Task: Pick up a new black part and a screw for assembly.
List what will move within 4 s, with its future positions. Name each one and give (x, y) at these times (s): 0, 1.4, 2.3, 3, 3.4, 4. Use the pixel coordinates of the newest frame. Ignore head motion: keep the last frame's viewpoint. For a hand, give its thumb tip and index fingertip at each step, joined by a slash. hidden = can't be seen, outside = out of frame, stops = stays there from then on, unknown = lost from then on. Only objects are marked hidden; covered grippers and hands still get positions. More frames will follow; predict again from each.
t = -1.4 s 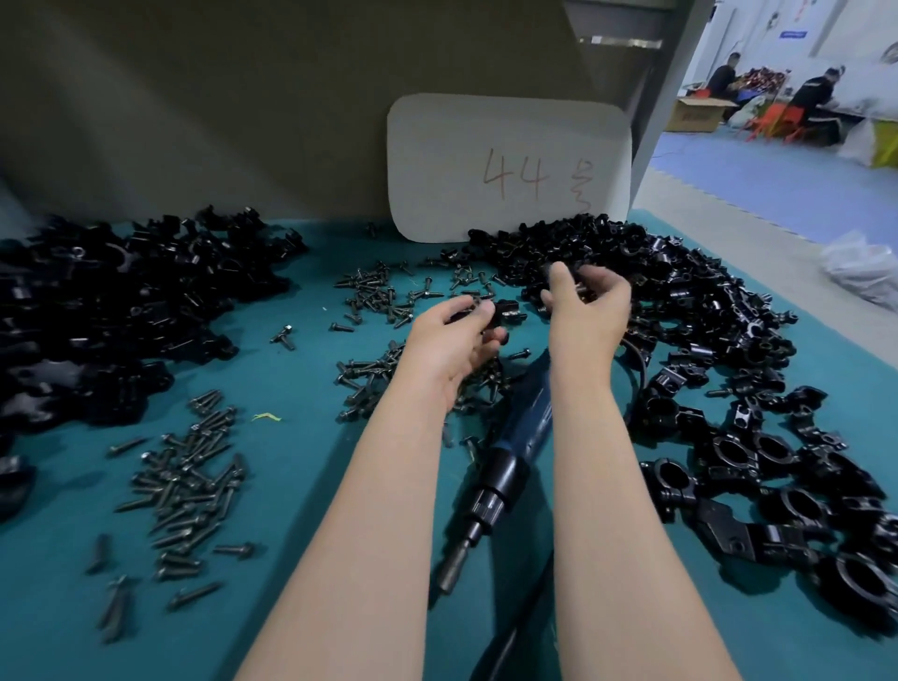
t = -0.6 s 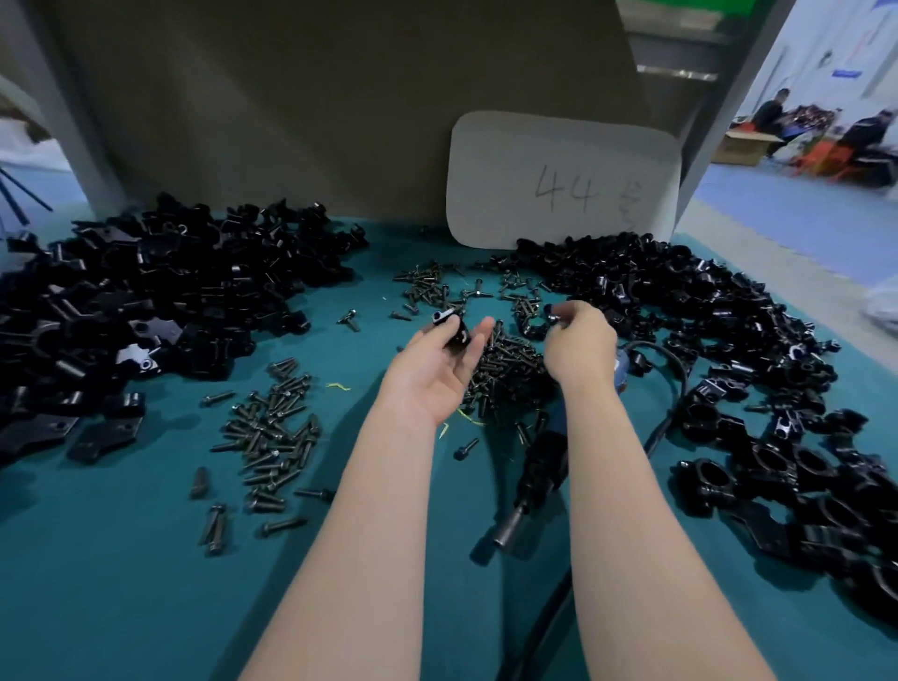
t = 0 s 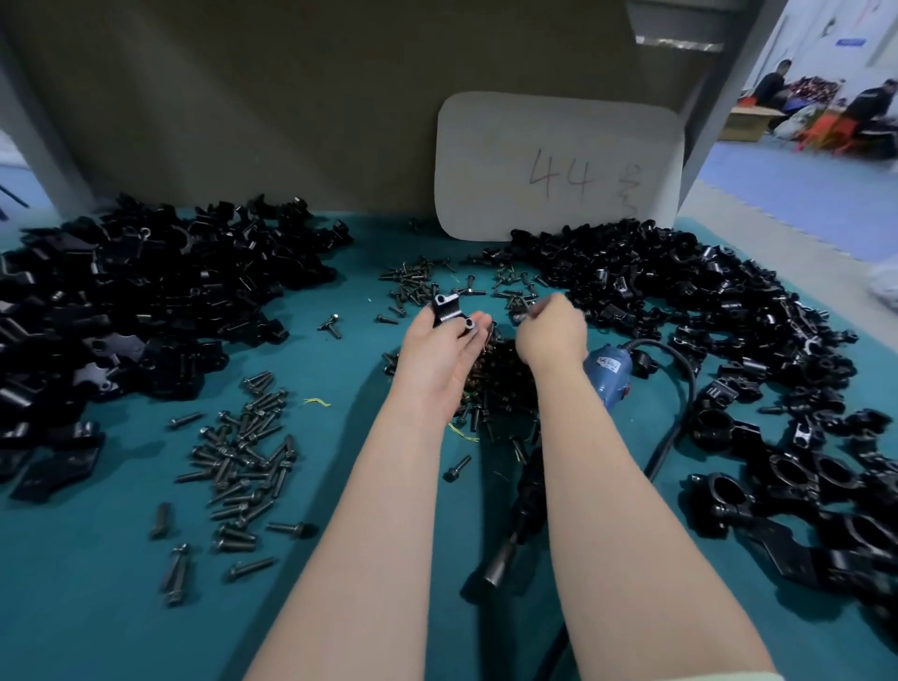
black clamp bracket: (452, 313) (360, 371) (375, 357) (381, 362) (378, 365) (343, 362)
black clamp cap: (535, 309) (416, 400) (406, 350) (410, 352) (407, 354) (354, 354)
left hand: (463, 322)/(458, 296) (317, 349)/(360, 351) (409, 352)/(398, 336) (421, 374)/(400, 343) (409, 375)/(404, 351) (364, 354)/(363, 353)
right hand: (536, 318)/(536, 308) (419, 388)/(429, 392) (420, 356)/(411, 356) (391, 361)/(409, 345) (389, 364)/(405, 347) (438, 421)/(437, 411)

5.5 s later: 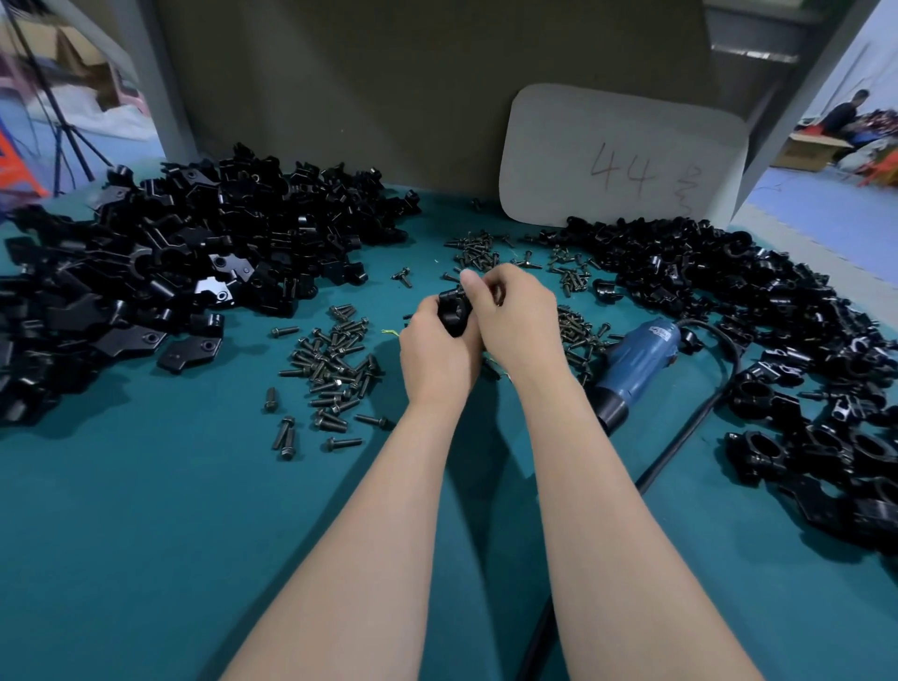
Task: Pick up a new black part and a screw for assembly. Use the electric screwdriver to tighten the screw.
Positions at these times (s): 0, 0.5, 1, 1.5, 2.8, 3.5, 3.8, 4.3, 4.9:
blue electric screwdriver: (622, 382) (622, 382) (622, 382) (622, 382) (617, 390) (614, 298) stops
black clamp bracket: (448, 312) (430, 302) (425, 298) (418, 300) (432, 303) (420, 309) (428, 311) stops
black clamp cap: (462, 309) (444, 310) (437, 288) (431, 289) (445, 300) (436, 305) (447, 308) stops
left hand: (475, 298)/(466, 310) (448, 295)/(443, 300) (452, 293)/(448, 292) (447, 293)/(442, 296) (452, 296)/(451, 304) (441, 301)/(436, 308) (447, 309)/(436, 318) stops
right hand: (466, 267)/(477, 288) (495, 305)/(483, 300) (469, 305)/(469, 305) (461, 302)/(461, 309) (585, 369)/(643, 337) (643, 255)/(625, 272) (672, 249)/(644, 283) (680, 259)/(651, 288) (672, 258)/(654, 280)

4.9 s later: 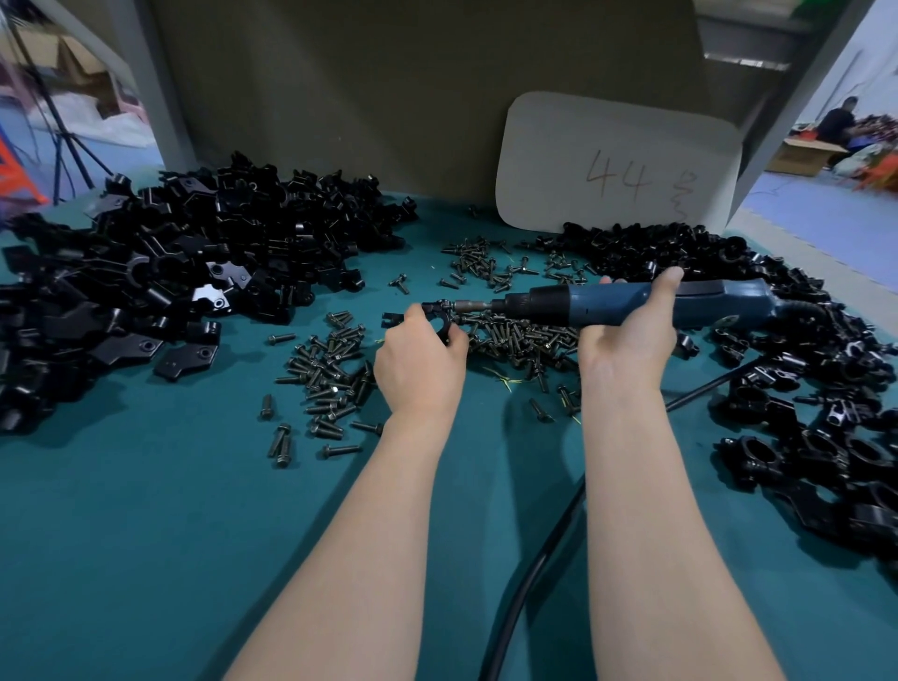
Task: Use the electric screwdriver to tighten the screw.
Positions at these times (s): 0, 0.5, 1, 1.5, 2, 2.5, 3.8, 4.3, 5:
blue electric screwdriver: (609, 305) (600, 299) (594, 295) (591, 288) (609, 269) (626, 276) (635, 278) (625, 270) (621, 236)
black clamp cap: (446, 316) (441, 318) (436, 318) (435, 319) hidden hidden (441, 317) (427, 300) (420, 303)
metal screw: (448, 305) (439, 306) (431, 304) (427, 307) hidden hidden hidden hidden hidden
left hand: (446, 319)/(427, 329) (442, 320)/(426, 327) (437, 318)/(418, 325) (437, 317)/(420, 325) (461, 333)/(419, 358) (467, 349)/(422, 366) (439, 299)/(443, 313) (433, 301)/(436, 311) (427, 307)/(432, 316)
right hand: (665, 264)/(648, 286) (653, 265)/(639, 280) (644, 261)/(636, 276) (638, 252)/(634, 267) (632, 232)/(628, 223) (673, 228)/(643, 218) (694, 227)/(671, 244) (676, 220)/(665, 235) (634, 193)/(659, 200)

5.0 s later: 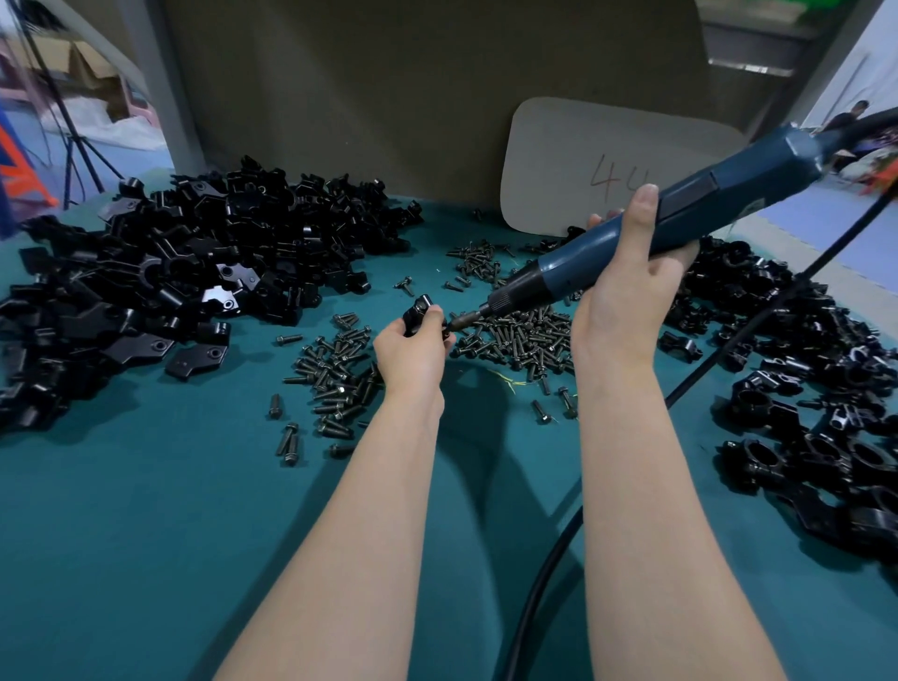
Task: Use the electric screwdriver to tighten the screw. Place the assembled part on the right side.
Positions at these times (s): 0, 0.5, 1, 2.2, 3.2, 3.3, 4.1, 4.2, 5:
blue electric screwdriver: (624, 240) (620, 241) (605, 239) (597, 237) (588, 377) (581, 379) (595, 390) stops
black clamp bracket: (417, 316) (410, 314) (402, 314) (401, 312) (470, 307) (478, 304) (740, 395) (774, 407) hidden
black clamp cap: (425, 305) (420, 301) (411, 303) (413, 301) (493, 302) (504, 296) hidden hidden hidden
left hand: (433, 309)/(437, 318) (427, 297)/(432, 308) (415, 295)/(421, 307) (417, 301)/(418, 309) (497, 318)/(482, 283) (508, 314)/(491, 277) (773, 454)/(791, 471) (775, 418)/(794, 402) (282, 260)/(286, 248)
right hand: (637, 198)/(662, 205) (624, 204)/(654, 209) (600, 199)/(641, 208) (589, 202)/(622, 195) (585, 329)/(631, 298) (580, 335)/(624, 309) (859, 398)/(856, 366) (847, 385)/(840, 356) (363, 309)/(339, 293)

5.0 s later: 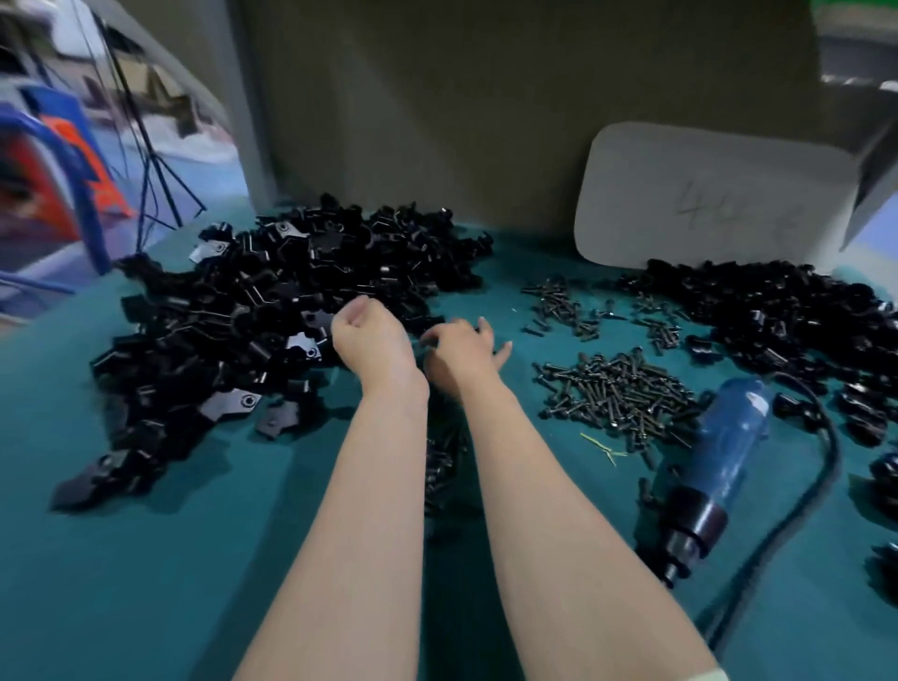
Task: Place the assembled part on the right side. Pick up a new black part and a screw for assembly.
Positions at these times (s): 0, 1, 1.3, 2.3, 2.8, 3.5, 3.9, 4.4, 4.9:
black clamp bracket: hidden (730, 343) (733, 340) (709, 335) (556, 347) (551, 358) (537, 354) (526, 360) (545, 372)
black clamp cap: hidden hidden hidden (843, 381) (586, 342) (581, 353) (551, 343) (538, 348) (561, 365)
metal screw: hidden hidden hidden hidden hidden hidden hidden (602, 375) (606, 347)
left hand: (367, 311)/(369, 296) (742, 323)/(721, 327) (748, 324)/(721, 328) (733, 348)/(733, 328) (588, 351)/(575, 330) (580, 371)/(566, 342) (559, 348)/(563, 352) (545, 354)/(543, 355) (571, 361)/(560, 366)
right hand: (441, 356)/(415, 337) (799, 377)/(796, 361) (782, 420)/(787, 386) (819, 349)/(818, 361) (585, 334)/(587, 336) (574, 353)/(581, 341) (618, 363)/(606, 359) (612, 372)/(607, 371) (623, 334)/(621, 334)

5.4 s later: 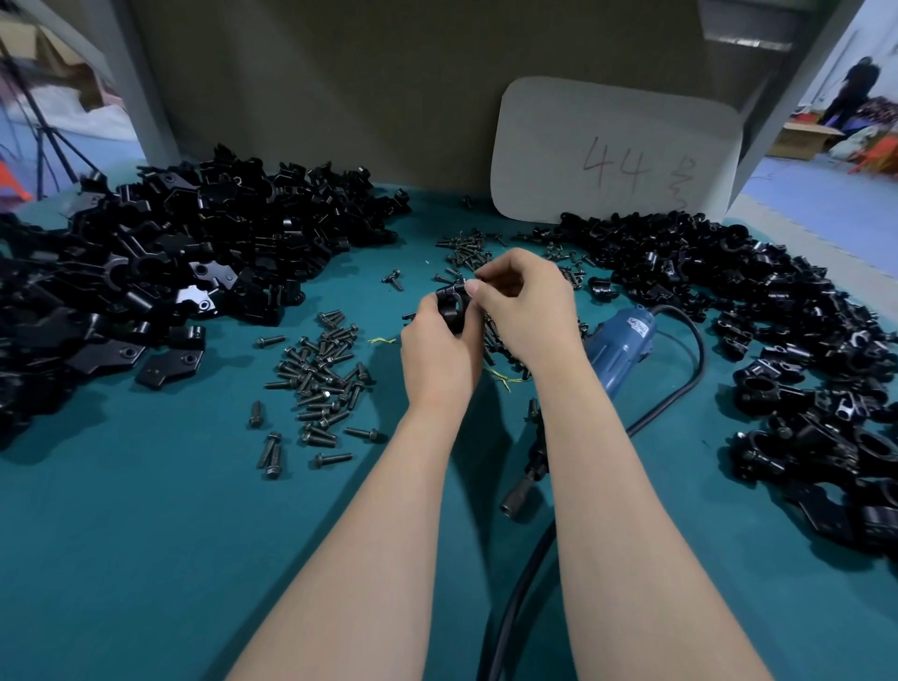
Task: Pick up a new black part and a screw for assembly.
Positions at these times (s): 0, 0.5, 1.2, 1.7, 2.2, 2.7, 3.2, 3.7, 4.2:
black clamp bracket: (448, 307) (448, 311) (442, 304) (418, 292) (420, 292) (420, 293) (420, 297) (424, 297) (428, 293)
black clamp cap: (462, 303) (464, 309) (462, 300) (434, 300) (439, 299) (433, 281) (436, 285) (440, 285) (443, 280)
metal screw: hidden hidden hidden hidden (470, 291) (457, 301) (459, 310) hidden hidden
left hand: (473, 286)/(460, 305) (474, 293)/(462, 308) (471, 296)/(452, 300) (435, 285)/(431, 289) (437, 285)/(435, 295) (446, 285)/(438, 283) (445, 289)/(431, 280) (448, 288)/(438, 279) (454, 284)/(446, 275)
right hand: (471, 277)/(476, 275) (465, 284)/(470, 281) (473, 262)/(474, 288) (491, 351)/(485, 329) (475, 280)/(477, 274) (457, 303)/(464, 296) (464, 301)/(458, 303) (465, 306)/(462, 319) (460, 291)/(466, 340)

